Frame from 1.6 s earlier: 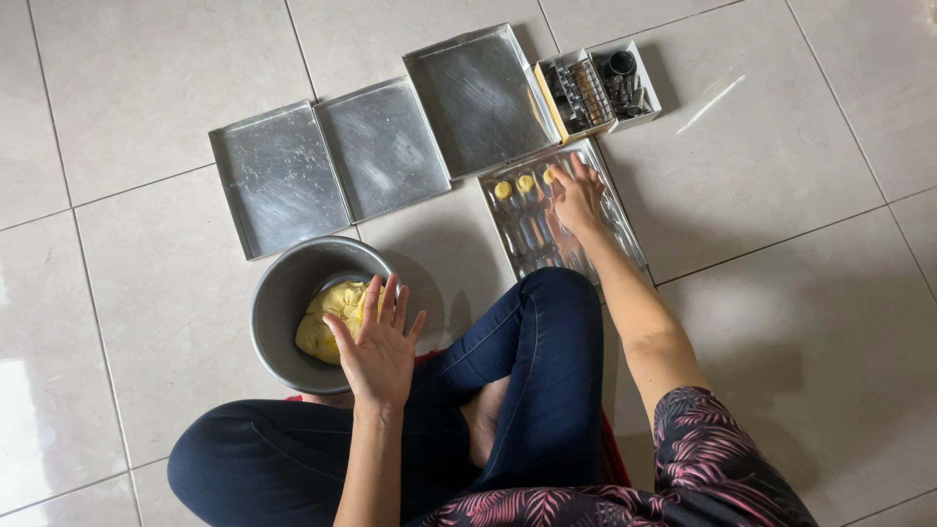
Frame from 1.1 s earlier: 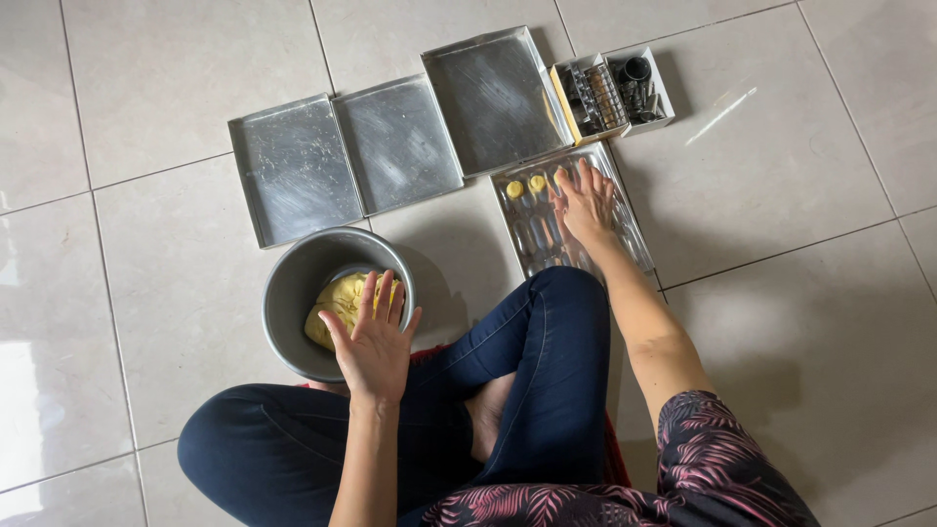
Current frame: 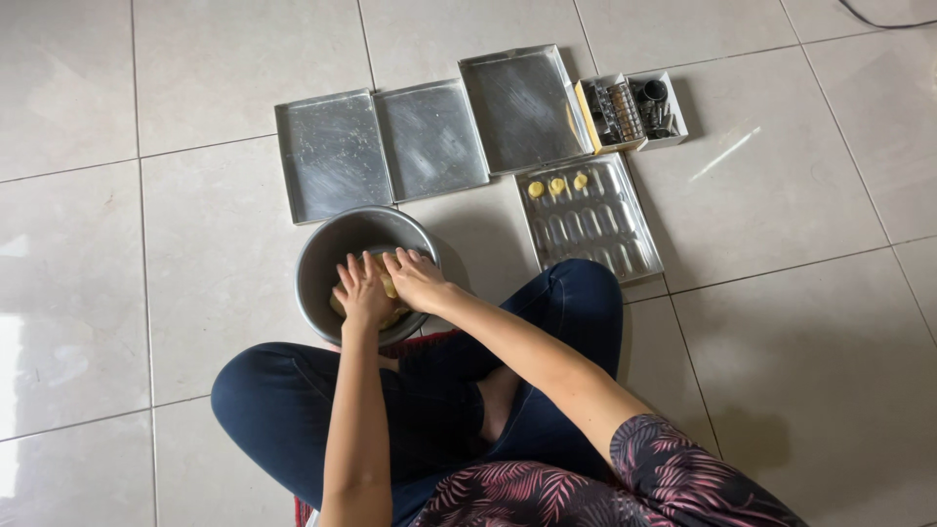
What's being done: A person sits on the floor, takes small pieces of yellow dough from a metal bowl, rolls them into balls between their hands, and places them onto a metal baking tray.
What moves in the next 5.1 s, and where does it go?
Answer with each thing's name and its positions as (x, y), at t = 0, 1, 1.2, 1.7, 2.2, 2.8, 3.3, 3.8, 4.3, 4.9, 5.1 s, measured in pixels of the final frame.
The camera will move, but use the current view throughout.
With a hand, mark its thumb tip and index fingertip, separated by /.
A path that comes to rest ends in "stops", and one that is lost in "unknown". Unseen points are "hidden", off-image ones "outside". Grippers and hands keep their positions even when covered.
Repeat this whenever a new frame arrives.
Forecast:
small yellow dough ball: hidden hidden hidden (401, 275) (417, 267) (400, 319) (409, 343) (421, 373) (437, 416) hidden hidden
left hand: (407, 305)/(366, 253) (400, 277)/(384, 250) (394, 273)/(384, 249) (401, 276)/(380, 250) (372, 254)/(383, 233) (387, 275)/(405, 229) (367, 343)/(425, 260) (304, 391)/(363, 264) (361, 421)/(418, 286) (314, 434)/(363, 282) (339, 429)/(385, 281)
right hand: (393, 288)/(382, 256) (397, 271)/(389, 265) (395, 267)/(390, 264) (392, 282)/(394, 271) (414, 273)/(421, 261) (437, 292)/(431, 248) (398, 506)/(371, 361) (402, 489)/(370, 357) (458, 516)/(422, 365) (422, 486)/(389, 338) outside/(394, 389)

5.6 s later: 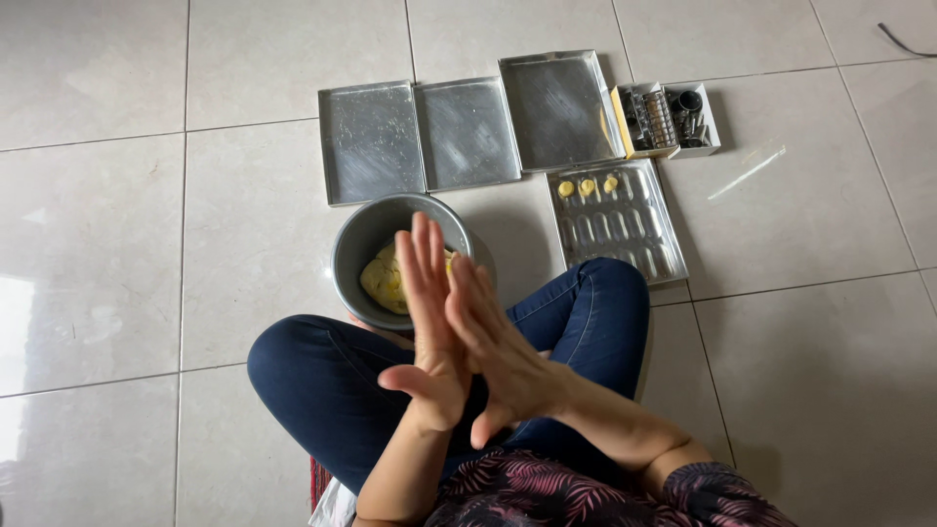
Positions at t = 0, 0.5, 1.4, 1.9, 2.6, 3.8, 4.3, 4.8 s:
left hand: (386, 382)/(413, 237) (452, 363)/(489, 242) (414, 343)/(451, 220) (400, 354)/(437, 224) (420, 327)/(456, 216) (418, 302)/(463, 196) (400, 301)/(453, 195) (417, 293)/(468, 193)
right hand: (490, 453)/(464, 302) (526, 441)/(504, 277) (519, 484)/(473, 338) (496, 434)/(474, 295) (488, 461)/(458, 318) (477, 435)/(460, 282) (476, 399)/(458, 256) (482, 361)/(478, 208)

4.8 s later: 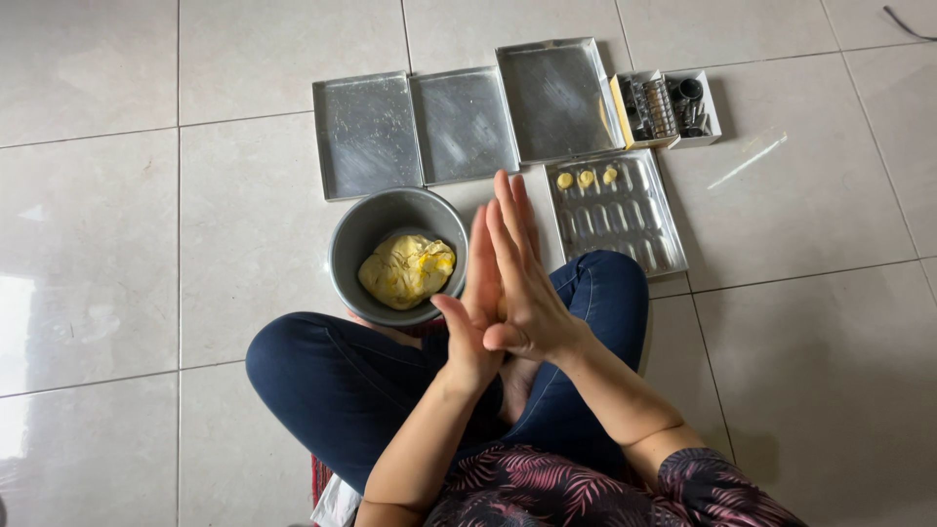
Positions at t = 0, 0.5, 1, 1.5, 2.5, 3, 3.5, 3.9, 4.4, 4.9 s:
small yellow dough ball: hidden hidden hidden (489, 306) hidden hidden (498, 298) (520, 277) (648, 188) (634, 175)
left hand: (416, 299)/(468, 198) (444, 299)/(480, 204) (415, 295)/(446, 200) (409, 294)/(454, 199) (427, 280)/(471, 199) (415, 273)/(460, 196) (442, 233)/(518, 195) (461, 223)/(529, 189) (459, 225)/(501, 205) (449, 220)/(487, 203)
right hand: (482, 368)/(478, 213) (486, 414)/(462, 258) (473, 425)/(453, 270) (469, 389)/(454, 250) (506, 397)/(479, 238) (480, 414)/(450, 272) (544, 335)/(499, 238) (518, 294)/(520, 264) (641, 189)/(650, 181) (630, 177)/(637, 167)

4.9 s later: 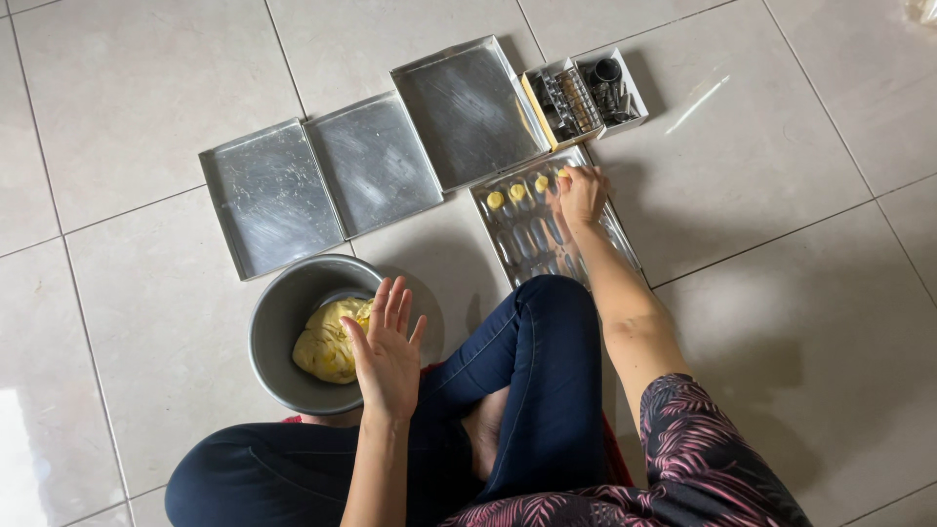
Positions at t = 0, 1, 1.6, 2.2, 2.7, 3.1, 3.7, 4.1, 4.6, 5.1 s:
small yellow dough ball: hidden hidden hidden hidden hidden (362, 319) (362, 326) (394, 354) hidden hidden
left hand: (338, 322)/(387, 277) (331, 332)/(379, 285) (252, 352)/(258, 319) (363, 318)/(327, 296) (362, 317)/(329, 294) (359, 318)/(333, 291) (373, 322)/(328, 293) (348, 335)/(330, 305) (331, 368)/(358, 333) outside/(313, 378)
right hand: (559, 178)/(563, 166) (578, 187)/(572, 162) (522, 201)/(515, 176) (358, 312)/(366, 301) (364, 314)/(363, 302) (372, 327)/(370, 323) (364, 334)/(360, 320) (390, 360)/(401, 339) (364, 454)/(344, 456) outside

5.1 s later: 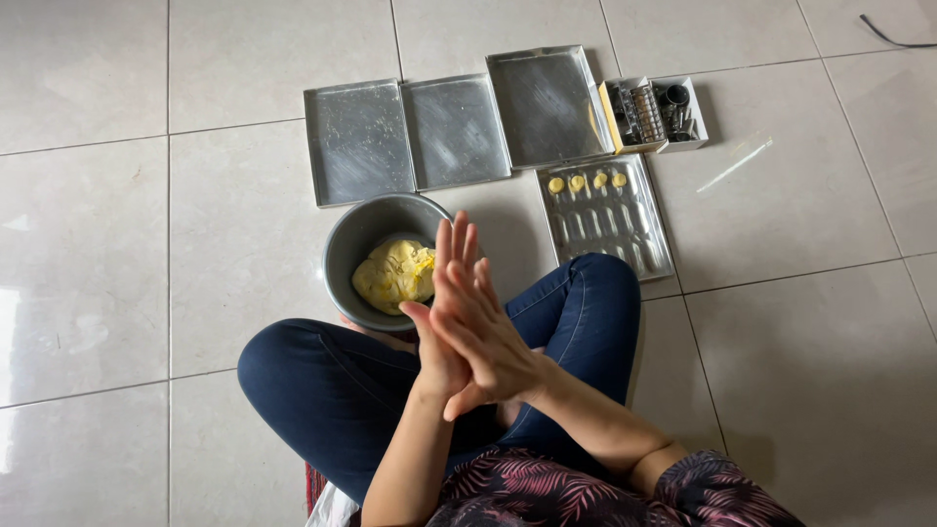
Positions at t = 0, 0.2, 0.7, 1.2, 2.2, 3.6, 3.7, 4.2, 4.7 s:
left hand: (409, 307)/(453, 221) (456, 316)/(491, 237) (406, 325)/(461, 219) (423, 352)/(471, 233) (401, 320)/(439, 217) (431, 331)/(476, 227) (398, 326)/(440, 220) (426, 332)/(466, 230) (454, 346)/(489, 235)
right hand: (442, 428)/(432, 313) (487, 466)/(461, 346) (477, 425)/(463, 282) (490, 423)/(487, 277) (479, 442)/(458, 312) (474, 447)/(474, 319) (484, 451)/(459, 324) (496, 416)/(478, 277) (477, 425)/(486, 303)

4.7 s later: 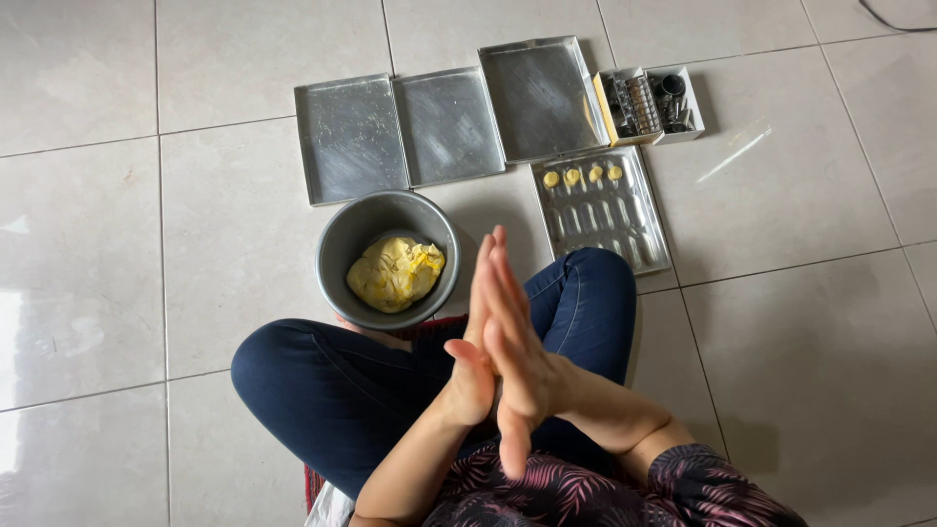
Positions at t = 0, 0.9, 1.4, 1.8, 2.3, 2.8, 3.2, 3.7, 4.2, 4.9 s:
left hand: (440, 348)/(476, 234) (392, 345)/(431, 224) (375, 344)/(408, 221) (386, 342)/(420, 223) (422, 344)/(468, 229) (422, 328)/(477, 226) (425, 326)/(471, 230) (383, 320)/(433, 214) (372, 325)/(424, 216) (380, 316)/(433, 210)
right hand: (466, 427)/(471, 304) (472, 449)/(446, 314) (477, 430)/(452, 294) (478, 427)/(447, 293) (491, 426)/(471, 257) (514, 446)/(509, 284) (478, 465)/(462, 323) (473, 468)/(435, 335) (463, 429)/(441, 290) (465, 453)/(441, 307)

